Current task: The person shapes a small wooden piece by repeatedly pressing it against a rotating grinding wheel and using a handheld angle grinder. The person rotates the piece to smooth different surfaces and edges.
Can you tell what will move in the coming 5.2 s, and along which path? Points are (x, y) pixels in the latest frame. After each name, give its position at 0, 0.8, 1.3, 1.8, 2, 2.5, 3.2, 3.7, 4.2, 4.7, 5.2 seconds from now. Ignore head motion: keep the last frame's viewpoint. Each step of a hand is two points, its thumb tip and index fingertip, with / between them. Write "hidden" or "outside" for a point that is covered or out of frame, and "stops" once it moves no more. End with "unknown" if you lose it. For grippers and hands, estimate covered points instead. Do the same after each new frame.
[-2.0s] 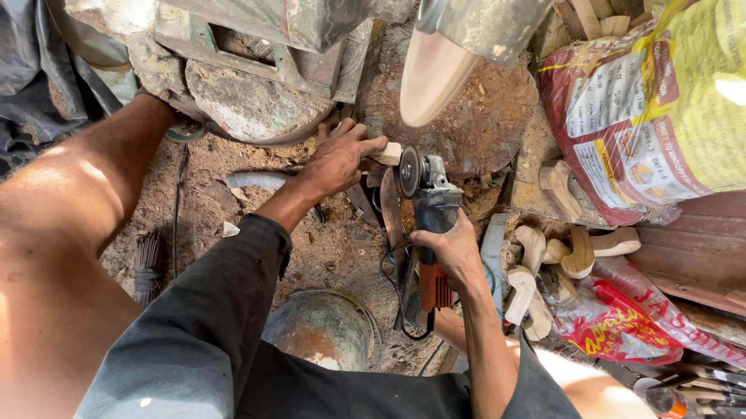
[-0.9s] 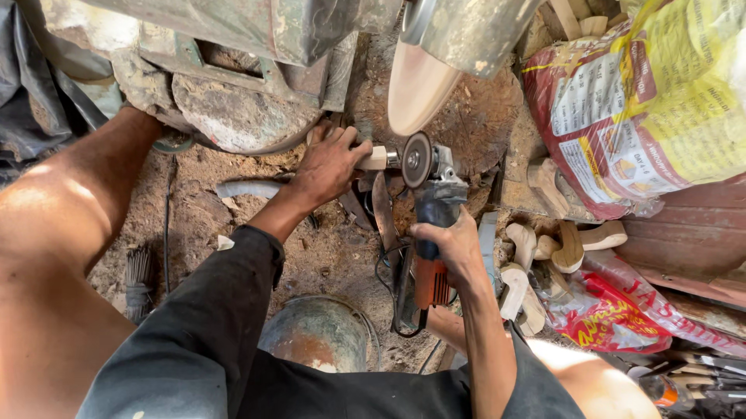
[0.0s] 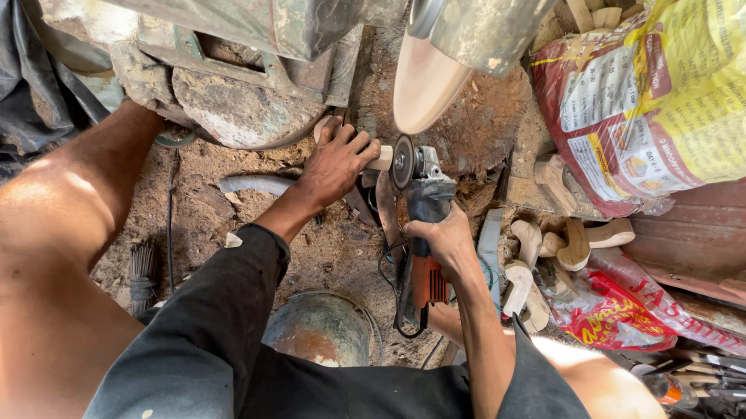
curved wooden handle with metal ferrule: (359, 151) (350, 145) (351, 148) (349, 152) (344, 156) (342, 150) (366, 168) (433, 233) (480, 288) (389, 285) (367, 284)
orange and black angle grinder: (428, 219) (428, 237) (427, 224) (438, 215) (436, 230) (418, 226) (465, 217) (606, 293) (622, 310) (625, 294) (627, 235)
left hand: (349, 153)/(375, 141) (354, 153)/(372, 138) (355, 154)/(373, 139) (356, 163)/(372, 142) (346, 157)/(365, 137) (349, 149)/(366, 132) (363, 190)/(365, 156) (451, 252)/(421, 205) (529, 338)/(513, 282) (409, 307)/(379, 260) (388, 302)/(352, 260)
right hand: (407, 228)/(421, 206) (406, 240)/(423, 215) (408, 234)/(422, 210) (415, 219)/(426, 198) (409, 235)/(425, 209) (399, 235)/(414, 210) (431, 209)/(437, 200) (487, 227)/(481, 234) (508, 252)/(503, 259) (514, 247)/(504, 247) (527, 215)/(530, 216)

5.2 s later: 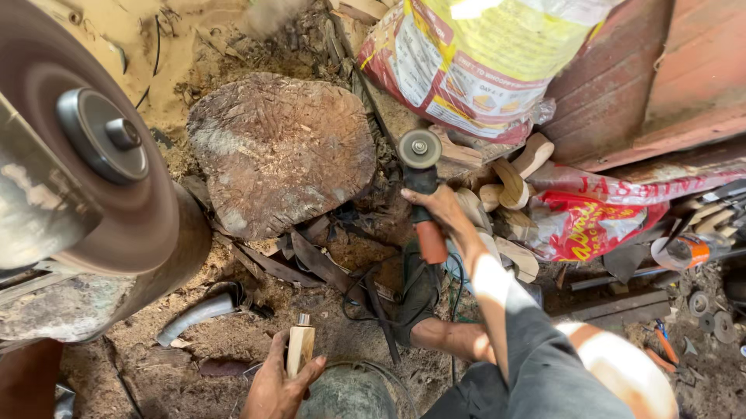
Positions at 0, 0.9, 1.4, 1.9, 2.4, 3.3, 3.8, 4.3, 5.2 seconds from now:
curved wooden handle with metal ferrule: (300, 350) (285, 330) (286, 326) (265, 340) (265, 338) (250, 247) (273, 218) (284, 218) (287, 221)
orange and black angle grinder: (423, 196) (379, 190) (390, 195) (377, 197) stops
claw hammer: (380, 312) (380, 312) (380, 312) (380, 312) (362, 310) (392, 267) (353, 298) (368, 253) (353, 224)
left hand: (320, 356)/(283, 336) (300, 335)/(279, 303) (306, 338)/(284, 299) (282, 350)/(256, 315) (277, 367)/(252, 321) (282, 250)/(270, 229) (297, 220)/(288, 210) (301, 221)/(279, 193) (303, 222)/(283, 197)
right hand: (406, 201)/(416, 197) (403, 196)/(415, 164) (414, 197)/(436, 181) (339, 331)/(351, 303) (360, 329)/(369, 310) (380, 261)/(384, 272) (347, 321)/(357, 315) (360, 271)/(362, 240) (332, 249)/(352, 253)

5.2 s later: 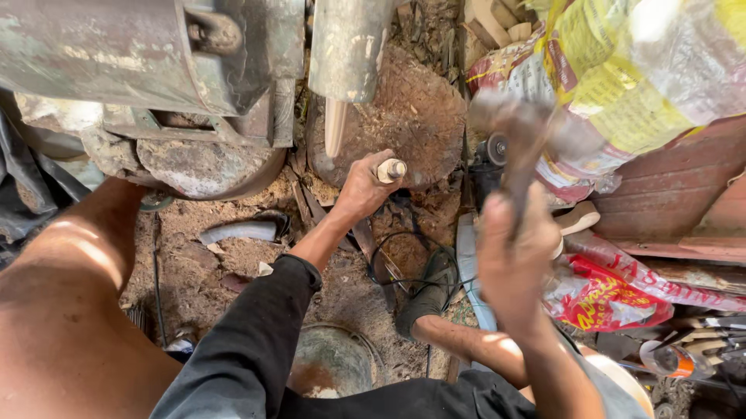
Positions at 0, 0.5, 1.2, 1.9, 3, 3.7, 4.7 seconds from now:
curved wooden handle with metal ferrule: (388, 173) (391, 179) (396, 154) (397, 171) (400, 142) (397, 153) (406, 150)
claw hammer: (518, 186) (493, 217) (660, 141) (519, 210) (467, 170) (498, 202) (577, 178)
left hand: (403, 180)/(393, 151) (417, 170)/(398, 144) (413, 159)/(407, 136) (419, 169)/(403, 143) (414, 155)/(412, 119) (415, 157)/(404, 130) (427, 167)/(425, 154)
right hand: (498, 197)/(497, 211) (481, 198)/(473, 225) (577, 174)/(542, 187) (495, 198)/(485, 225) (446, 171)/(446, 192) (477, 196)/(472, 218) (514, 180)/(506, 196)

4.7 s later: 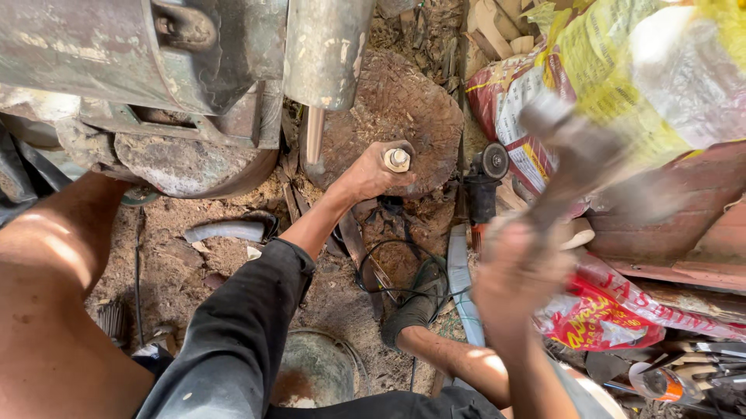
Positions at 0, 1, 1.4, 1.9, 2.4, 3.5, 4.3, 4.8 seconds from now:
curved wooden handle with metal ferrule: (395, 162) (387, 170) (382, 164) (377, 157) (379, 163) (412, 211) (407, 215) (407, 219)
claw hammer: (545, 215) (473, 235) (570, 181) (497, 211) (484, 234) (503, 245) (396, 298) (386, 302)
left hand: (416, 180)/(414, 166) (417, 178)/(403, 169) (398, 188)/(391, 173) (400, 178)/(385, 157) (410, 164)/(396, 156) (399, 195)/(408, 166) (382, 191)/(414, 194) (386, 193)/(416, 192)
right hand: (494, 204)/(488, 218) (470, 220)/(457, 246) (560, 184)/(531, 215) (493, 203)/(486, 235) (485, 210)/(472, 240) (510, 219)/(490, 241) (388, 295)/(393, 304) (382, 300)/(385, 307)

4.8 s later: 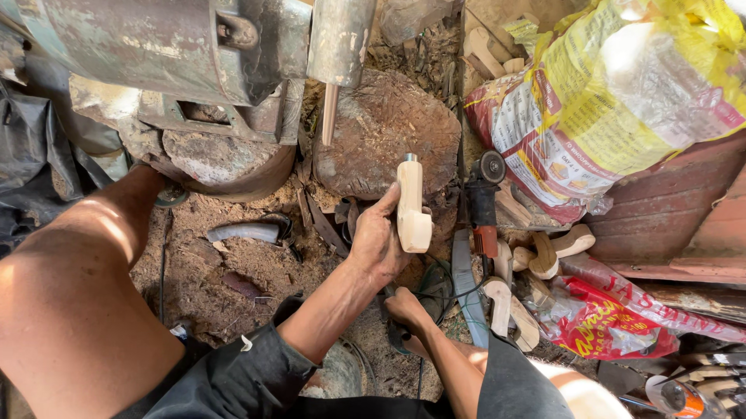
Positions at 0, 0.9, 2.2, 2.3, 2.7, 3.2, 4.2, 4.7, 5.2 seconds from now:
curved wooden handle with metal ferrule: (411, 207) (445, 256) (438, 288) (438, 292) (426, 263) (411, 254) (425, 284) (429, 278) (431, 278)
claw hammer: (394, 305) (381, 290) stops
left hand: (392, 183)/(419, 184) (432, 222)/(454, 217) (444, 269)/(458, 258) (443, 266)/(459, 259) (423, 240)/(436, 219) (402, 227)/(426, 222) (423, 260)/(443, 251) (431, 262)/(446, 248) (430, 266)/(442, 243)
right hand: (390, 302)/(393, 309) (501, 271)/(450, 256) (486, 274)/(489, 272) (489, 260)/(490, 264) (431, 256)/(429, 265) (393, 274)/(400, 266) (464, 253)/(462, 237) (469, 256)/(471, 242) (487, 222)/(489, 232)

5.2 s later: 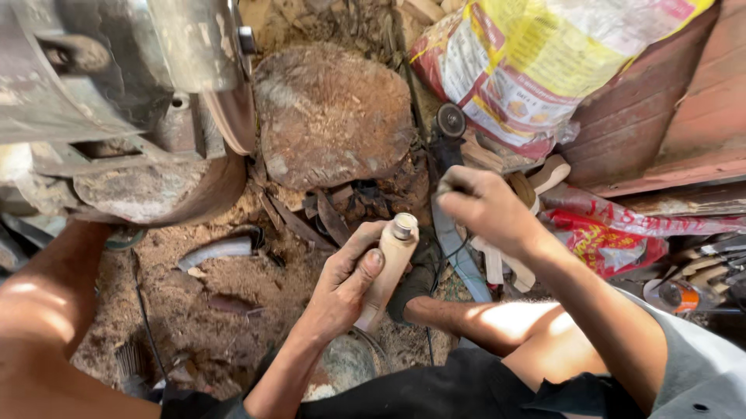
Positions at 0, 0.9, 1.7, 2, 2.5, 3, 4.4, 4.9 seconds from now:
curved wooden handle with metal ferrule: (390, 268) (356, 259) (285, 179) (277, 179) (277, 179) (274, 173) (275, 178) (274, 167)
left hand: (384, 258)/(398, 228) (331, 247)/(347, 222) (313, 206)/(319, 195) (306, 204)/(312, 191) (304, 202)/(309, 188) (296, 194)/(305, 182) (297, 198)/(306, 187) (291, 185)/(302, 177)
right hand: (441, 196)/(448, 205) (390, 227)/(378, 205) (281, 141)/(272, 136) (269, 140)/(262, 137) (269, 137)/(264, 131) (267, 127)/(260, 123) (267, 133)/(264, 130) (271, 116)/(265, 108)

